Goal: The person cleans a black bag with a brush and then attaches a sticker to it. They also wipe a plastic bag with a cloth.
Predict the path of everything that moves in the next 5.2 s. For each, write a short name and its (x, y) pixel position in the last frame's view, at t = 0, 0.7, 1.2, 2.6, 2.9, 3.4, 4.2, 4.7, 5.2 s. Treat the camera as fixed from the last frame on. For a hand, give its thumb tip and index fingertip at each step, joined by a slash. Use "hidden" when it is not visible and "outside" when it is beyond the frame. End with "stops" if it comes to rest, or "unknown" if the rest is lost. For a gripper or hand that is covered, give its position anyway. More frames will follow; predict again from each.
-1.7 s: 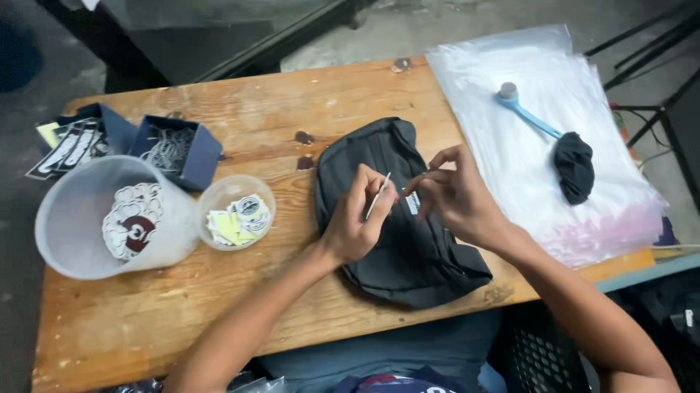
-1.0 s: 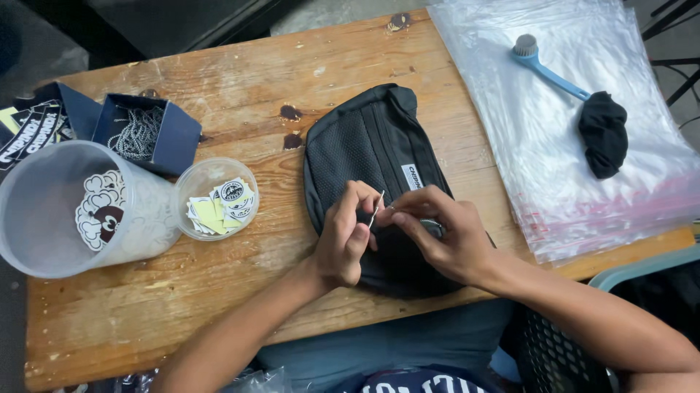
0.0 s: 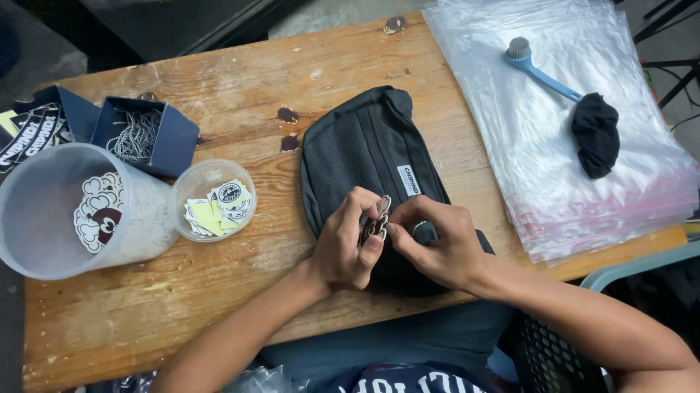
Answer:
skull-and-crossbones sticker tag: (376, 221) (372, 221) (372, 220) (401, 238) (414, 239) stops
short silver ball chain: (388, 222) (389, 217) (396, 214) (430, 232) (433, 235) (430, 225) (443, 223) stops
left hand: (378, 239)/(375, 220) (398, 253)/(369, 216) (397, 248)/(367, 214) (429, 276)/(405, 230) (448, 284)/(429, 229) (423, 241)/(437, 215) (443, 236)/(444, 216) (438, 225)/(441, 216) (437, 225)/(443, 227)
right hand: (390, 225)/(392, 225) (397, 224)/(382, 212) (403, 223)/(394, 194) (447, 229)/(440, 229) (438, 237)/(430, 237) (446, 235)/(441, 228) (453, 219)/(446, 215) (448, 222)/(444, 208) (446, 227)/(446, 213)

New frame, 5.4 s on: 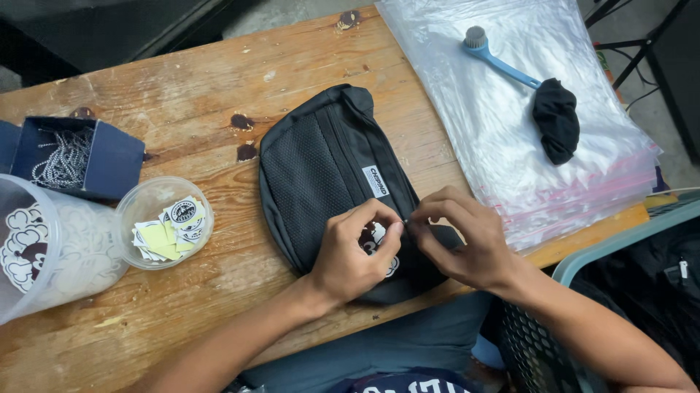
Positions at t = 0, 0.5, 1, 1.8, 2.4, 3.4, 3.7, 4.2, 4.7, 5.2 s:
short silver ball chain: (405, 223) (405, 223) (407, 228) (409, 230) (407, 239) (403, 236) (405, 238) (410, 229) (416, 231) (421, 232)
left hand: (399, 224)/(401, 229) (402, 226)/(402, 235) (405, 232)/(405, 243) (402, 233)/(406, 237) (406, 239)/(400, 250) (399, 239)/(393, 250) (405, 240)/(396, 251) (404, 233)/(408, 235) (409, 242)/(409, 244) (419, 234)/(421, 237)
right hand: (412, 221)/(411, 218) (408, 224)/(407, 226) (409, 227)/(414, 231) (414, 229)/(415, 235) (404, 239)/(413, 243) (403, 242)/(406, 235) (400, 246)/(406, 241) (412, 228)/(414, 230) (419, 226)/(417, 229) (434, 253)/(440, 241)

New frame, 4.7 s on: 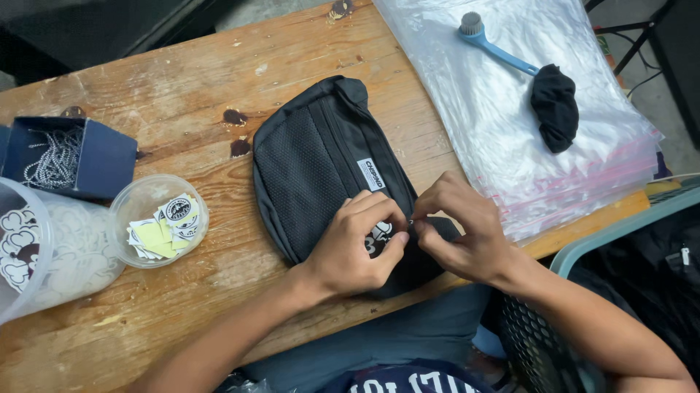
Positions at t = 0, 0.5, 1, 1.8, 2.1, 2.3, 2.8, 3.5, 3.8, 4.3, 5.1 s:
skull-and-crossbones sticker tag: (375, 238) (379, 237) (366, 242) (357, 239) stops
short silver ball chain: (411, 223) (417, 223) (426, 228) (417, 239) (416, 236) (417, 236) (419, 236) (418, 236) (416, 238) stops
left hand: (404, 234)/(404, 236) (414, 225)/(416, 229) (423, 228)/(432, 229) (430, 234)/(433, 234) (430, 230)/(430, 232) (430, 229)/(428, 233) stops
right hand: (414, 217)/(412, 221) (431, 244)/(436, 232) (435, 243)/(438, 232) (454, 225)/(444, 228) (451, 223)/(445, 231) (453, 222)/(444, 230) (451, 222)/(445, 229) (442, 235)/(455, 222) (437, 242)/(441, 236) (439, 240)/(446, 238) (435, 243)/(446, 247)

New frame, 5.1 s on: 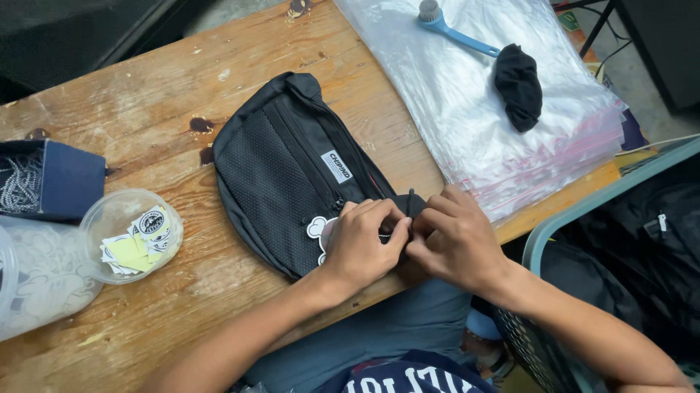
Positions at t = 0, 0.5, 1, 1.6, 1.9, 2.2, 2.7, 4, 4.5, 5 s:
skull-and-crossbones sticker tag: (334, 236) (352, 250) (339, 247) (347, 243) (349, 232) stops
short silver ball chain: (394, 234) (398, 227) (389, 228) (387, 225) (387, 220) (389, 218) (386, 220) (379, 217) (377, 215) (382, 219)
left hand: (406, 221)/(401, 228) (367, 199)/(390, 200) (366, 228)/(367, 223) (366, 222)/(383, 218) (378, 218)/(382, 220) (382, 217)/(388, 216) (387, 216)/(383, 207) (375, 220)/(376, 204) (380, 219)/(374, 204) (380, 220)/(374, 212)
right hand: (411, 232)/(421, 236) (425, 226)/(424, 231) (414, 219)/(411, 225) (396, 211)/(383, 208) (394, 209)/(389, 179) (394, 209)/(395, 181) (390, 209)/(390, 185) (386, 216)/(382, 206) (385, 212)/(379, 212) (385, 218)/(389, 213)

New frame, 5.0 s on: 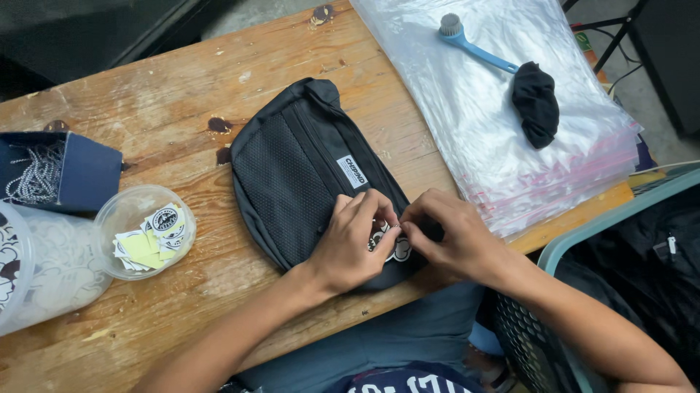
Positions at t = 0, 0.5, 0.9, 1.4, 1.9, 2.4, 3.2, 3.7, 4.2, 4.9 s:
left hand: (396, 229)/(391, 220) (392, 222)/(407, 214) (394, 221)/(403, 220) (395, 222)/(392, 227) (399, 220)/(404, 222) (402, 222)/(409, 220) (405, 220)/(411, 225) (400, 220)/(401, 222) stops
right hand: (401, 227)/(405, 222) (398, 224)/(403, 220) (402, 225)/(406, 220) (406, 217)/(416, 218) (409, 223)/(418, 231) (412, 215)/(412, 228) (410, 218)/(416, 223) (412, 215)/(412, 226) (408, 217)/(406, 220) (415, 214)/(411, 221)

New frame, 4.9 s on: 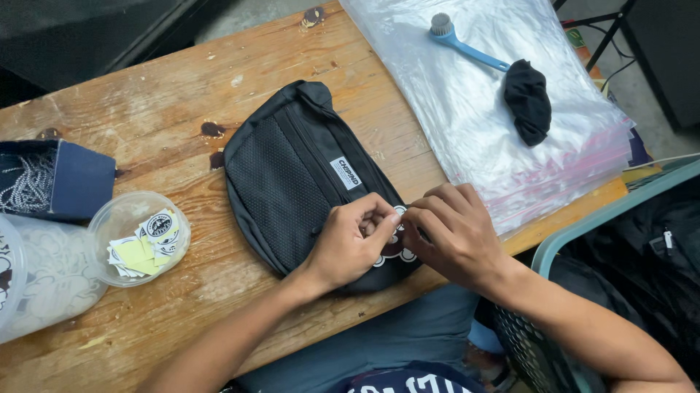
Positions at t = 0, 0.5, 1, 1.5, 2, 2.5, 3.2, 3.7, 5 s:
black waist bag with white label: (317, 187) (317, 187) (317, 187) (317, 187) (317, 187) (311, 193) (301, 207) (362, 213) (621, 357)
skull-and-crossbones sticker tag: (390, 237) (390, 237) (390, 237) (390, 237) (393, 236) (341, 240) (300, 242) (300, 247) (584, 309)
short silver ball chain: (400, 223) (406, 218) (405, 218) (402, 217) (399, 229) (366, 239) (338, 263) (300, 277) (561, 297)
left hand: (394, 216)/(399, 222) (396, 218)/(403, 214) (402, 221)/(405, 218) (396, 221)/(397, 226) (392, 226)/(392, 223) (389, 310)/(386, 255) (304, 324)/(297, 291) (265, 272)/(231, 255) (509, 204)/(531, 196)
right hand: (409, 214)/(405, 221) (412, 212)/(412, 210) (411, 216)/(407, 209) (403, 223)/(403, 216) (405, 225)/(408, 208) (357, 235)/(350, 201) (306, 118)/(311, 89) (417, 144)/(436, 142) (668, 288)/(685, 273)

